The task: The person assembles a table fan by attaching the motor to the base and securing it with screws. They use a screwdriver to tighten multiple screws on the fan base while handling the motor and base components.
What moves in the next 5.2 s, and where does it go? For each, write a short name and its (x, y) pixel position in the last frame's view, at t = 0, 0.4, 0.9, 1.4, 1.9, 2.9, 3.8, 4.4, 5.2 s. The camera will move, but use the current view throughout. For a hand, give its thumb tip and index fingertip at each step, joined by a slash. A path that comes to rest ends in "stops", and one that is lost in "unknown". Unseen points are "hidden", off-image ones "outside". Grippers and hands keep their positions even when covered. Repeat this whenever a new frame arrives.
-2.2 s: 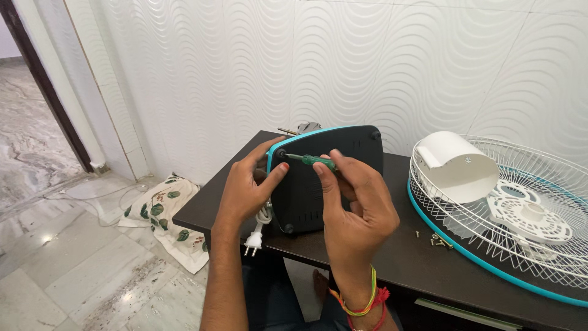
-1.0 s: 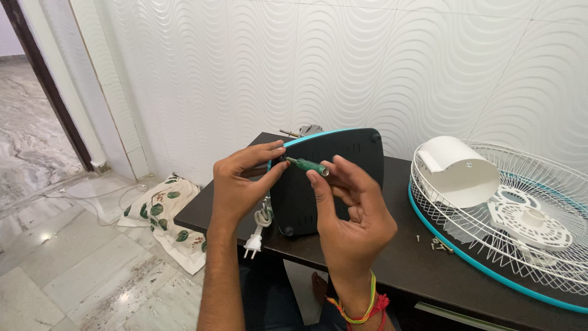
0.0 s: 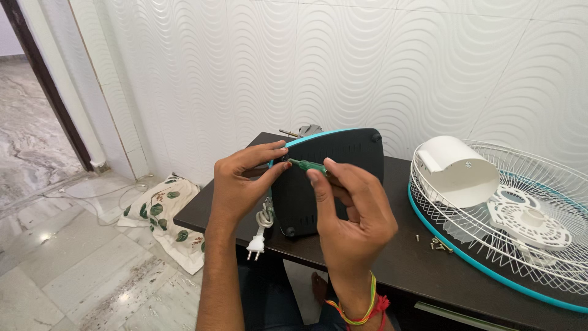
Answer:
right hand: (316, 175)/(328, 162) (323, 175)/(334, 158) (320, 177)/(333, 159) (324, 174)/(332, 157) (321, 175)/(335, 161) (320, 178)/(331, 170) (321, 178)/(331, 170) (315, 181)/(323, 172) (324, 178)/(331, 168)

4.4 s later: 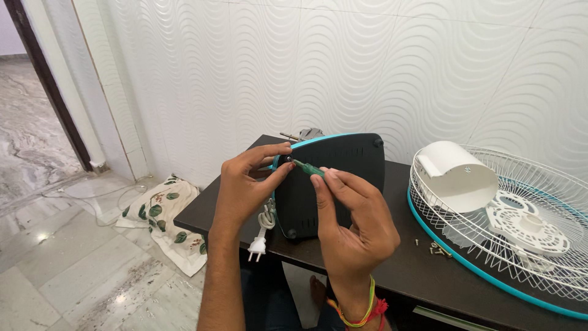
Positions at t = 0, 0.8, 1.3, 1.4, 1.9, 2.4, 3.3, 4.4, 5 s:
right hand: (317, 182)/(326, 174) (327, 180)/(334, 170) (331, 178)/(339, 169) (331, 177)/(338, 169) (333, 176)/(340, 170) (331, 177)/(338, 172) (326, 177)/(338, 172) (330, 180)/(338, 162) (328, 179)/(342, 160)

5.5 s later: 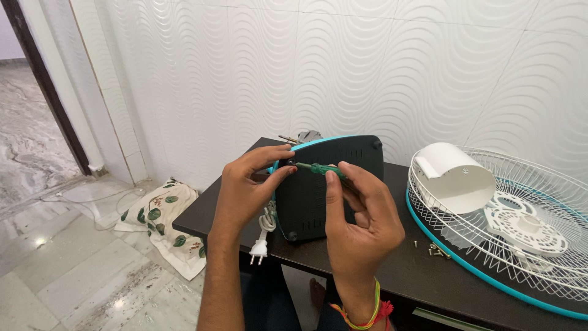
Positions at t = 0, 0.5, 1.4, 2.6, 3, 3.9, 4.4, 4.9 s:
green screwdriver: (318, 168) (320, 168) (318, 168) (321, 167) (342, 169) (398, 218) (433, 220) (444, 236)
small black rubber foot with screw: (289, 163) (291, 163) (291, 161) (294, 161) (299, 163) (353, 178) (399, 212) (415, 236)
left hand: (294, 170)/(293, 153) (295, 170)/(294, 152) (294, 170)/(294, 154) (297, 170)/(296, 158) (303, 171)/(300, 159) (351, 189)/(355, 172) (400, 223)/(402, 210) (415, 246)/(417, 230)
right hand: (331, 176)/(341, 166) (332, 178)/(349, 162) (331, 180)/(346, 166) (335, 178)/(350, 165) (359, 174)/(376, 160) (381, 189)/(365, 191) (410, 211)/(412, 236) (420, 233)/(427, 253)

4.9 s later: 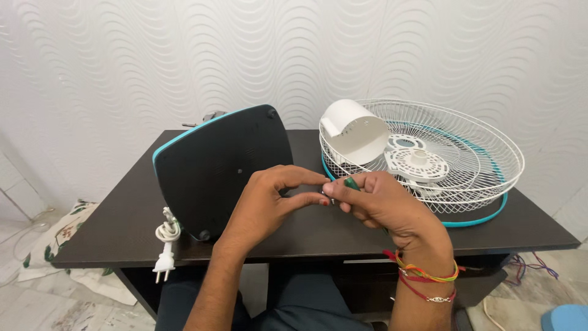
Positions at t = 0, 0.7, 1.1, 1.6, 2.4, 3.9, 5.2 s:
green screwdriver: (352, 185) (375, 206) (379, 203) (405, 191) (411, 191) (404, 201) (393, 218)
small black rubber foot with screw: (326, 191) (346, 191) (349, 190) (342, 201) hidden hidden hidden
left hand: (324, 201)/(326, 185) (339, 195)/(341, 191) (342, 191)/(347, 193) (335, 201)/(335, 200) (340, 204)/(335, 203) (357, 200)/(352, 198) (346, 206)/(341, 206)
right hand: (331, 188)/(341, 204) (354, 187)/(364, 204) (357, 190)/(360, 204) (380, 182)/(388, 206) (385, 179)/(385, 196) (380, 195)/(386, 215) (401, 224)/(403, 214)

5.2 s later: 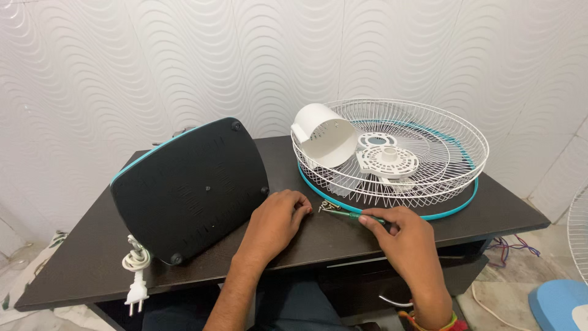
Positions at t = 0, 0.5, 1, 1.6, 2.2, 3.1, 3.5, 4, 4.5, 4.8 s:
green screwdriver: (355, 215) (350, 218) (353, 216) (354, 213) (346, 198) (262, 147) (255, 156) (254, 156) (249, 155) (250, 148)
black and teal fan base: (190, 189) (190, 189) (190, 189) (190, 189) (190, 189) (187, 194) (166, 200) (177, 205) stops
left hand: (308, 210)/(304, 211) (310, 210)/(306, 210) (315, 205)/(310, 204) (315, 208)/(311, 208) (295, 197)/(293, 191) (229, 159)/(221, 132) (212, 172)/(212, 138) (223, 174)/(222, 139) (226, 159)/(227, 142) (225, 154)/(225, 143)
right hand: (362, 220)/(364, 211) (359, 223)/(360, 216) (361, 223)/(362, 214) (363, 220)/(365, 210) (358, 201)/(363, 194) (271, 147)/(278, 142) (262, 162)/(275, 163) (260, 164)/(271, 161) (246, 163)/(261, 158) (249, 155)/(254, 138)

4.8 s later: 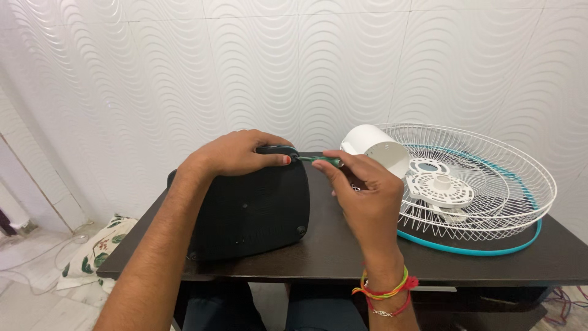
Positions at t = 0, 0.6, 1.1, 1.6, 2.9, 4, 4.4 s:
right hand: (318, 166)/(324, 151) (313, 169)/(317, 148) (326, 165)/(336, 158) (326, 162)/(333, 163) (329, 162)/(338, 146) (329, 164)/(342, 151) (328, 164)/(334, 151)

